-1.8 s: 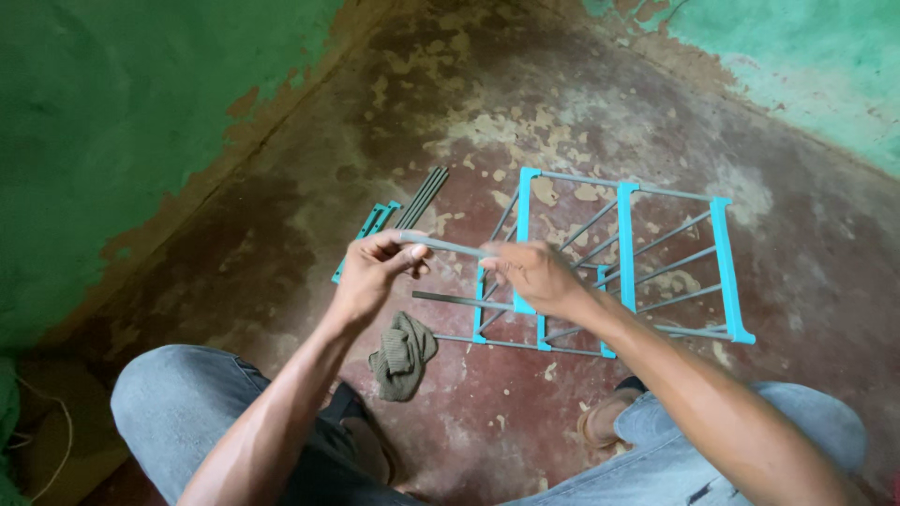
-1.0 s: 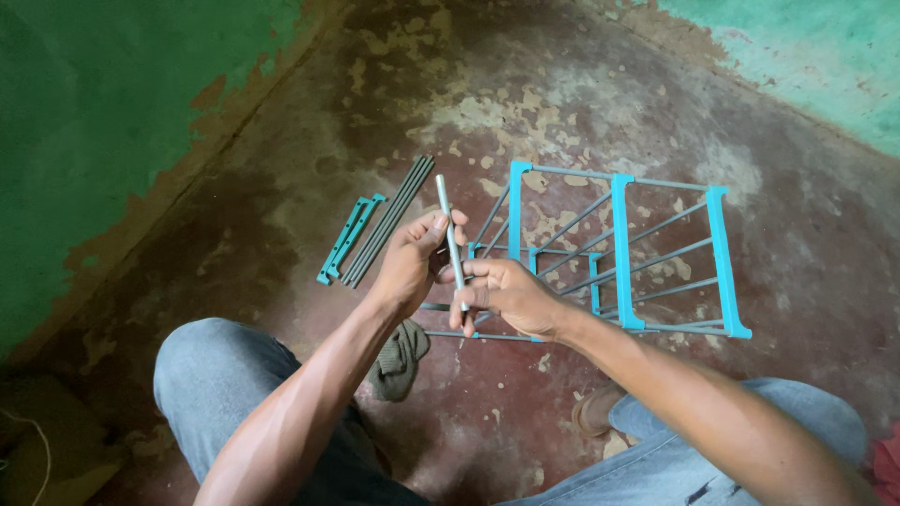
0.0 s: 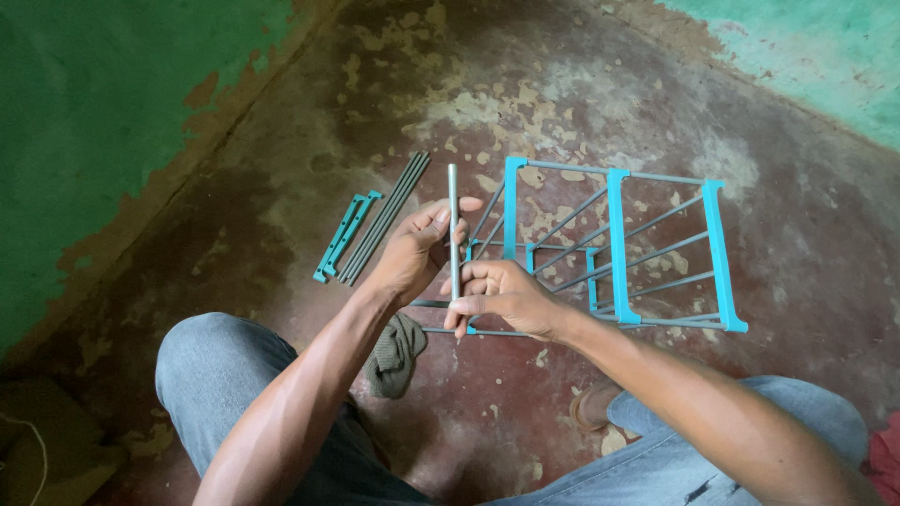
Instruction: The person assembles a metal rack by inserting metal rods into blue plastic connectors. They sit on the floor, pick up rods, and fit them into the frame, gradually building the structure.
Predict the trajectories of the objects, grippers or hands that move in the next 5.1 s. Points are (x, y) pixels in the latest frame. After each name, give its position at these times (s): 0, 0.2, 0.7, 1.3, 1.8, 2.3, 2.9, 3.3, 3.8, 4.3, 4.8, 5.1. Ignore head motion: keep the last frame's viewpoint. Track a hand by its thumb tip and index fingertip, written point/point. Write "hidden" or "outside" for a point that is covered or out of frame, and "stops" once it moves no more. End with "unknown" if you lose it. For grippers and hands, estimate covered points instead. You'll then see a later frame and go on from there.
short grey metal rod: (454, 233) (455, 233) (449, 229) (437, 226) (443, 238) (445, 260) (439, 253) (440, 255) (444, 257) stops
metal rack with blue plastic connectors: (600, 250) (600, 250) (600, 250) (602, 250) (565, 197) (567, 200) (566, 202) (569, 205) (576, 209) (581, 212) stops
left hand: (447, 211)/(474, 204) (448, 212)/(474, 206) (449, 211)/(466, 212) (438, 206)/(455, 207) (445, 233)/(449, 242) (446, 253)/(448, 257) (445, 243)/(447, 249) (448, 246)/(448, 250) (450, 249)/(446, 253) (452, 248)/(451, 247) (453, 244)/(458, 248) (451, 242)/(450, 248)
right hand: (458, 301)/(444, 294) (456, 302)/(448, 296) (490, 257)/(499, 245) (509, 267)/(514, 252) (540, 268)/(535, 258) (550, 265)/(550, 259) (547, 269)/(549, 261) (548, 269)/(551, 265) (498, 243)/(503, 228) (500, 246)/(509, 239) (496, 247)/(505, 246) (496, 246)/(504, 245)

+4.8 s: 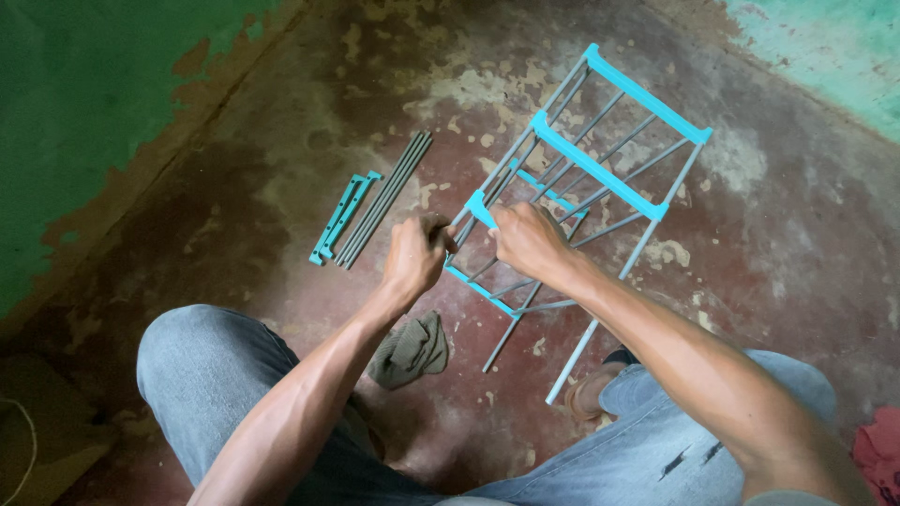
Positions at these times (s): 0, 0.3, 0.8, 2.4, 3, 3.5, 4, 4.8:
left hand: (449, 227)/(453, 231) (447, 225)/(446, 231) (452, 237)/(425, 222) (453, 224)/(439, 250) (421, 209)/(426, 229) (403, 218)/(416, 229) (391, 213)/(404, 220) (387, 215)/(395, 220)
right hand: (492, 231)/(500, 231) (492, 230)/(500, 230) (481, 226)/(489, 224) (479, 234)/(489, 230) (485, 221)/(479, 204) unknown

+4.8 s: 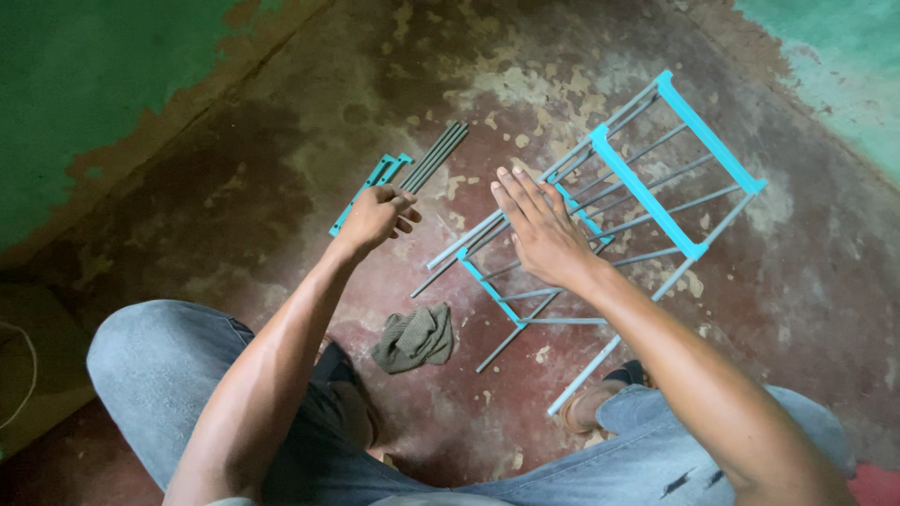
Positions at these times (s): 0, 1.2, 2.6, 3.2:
short grey metal rod: (467, 238) (479, 226) (443, 223) (432, 213)
metal rack with blue plastic connectors: (615, 224) (612, 218) (598, 222) (597, 215)
left hand: (407, 198)/(413, 204) (475, 227)/(487, 188) (489, 215)/(487, 189) (503, 235)/(502, 216)
right hand: (517, 237)/(498, 183) (527, 231)/(504, 182) (524, 206)/(523, 192) (536, 222)/(526, 204)

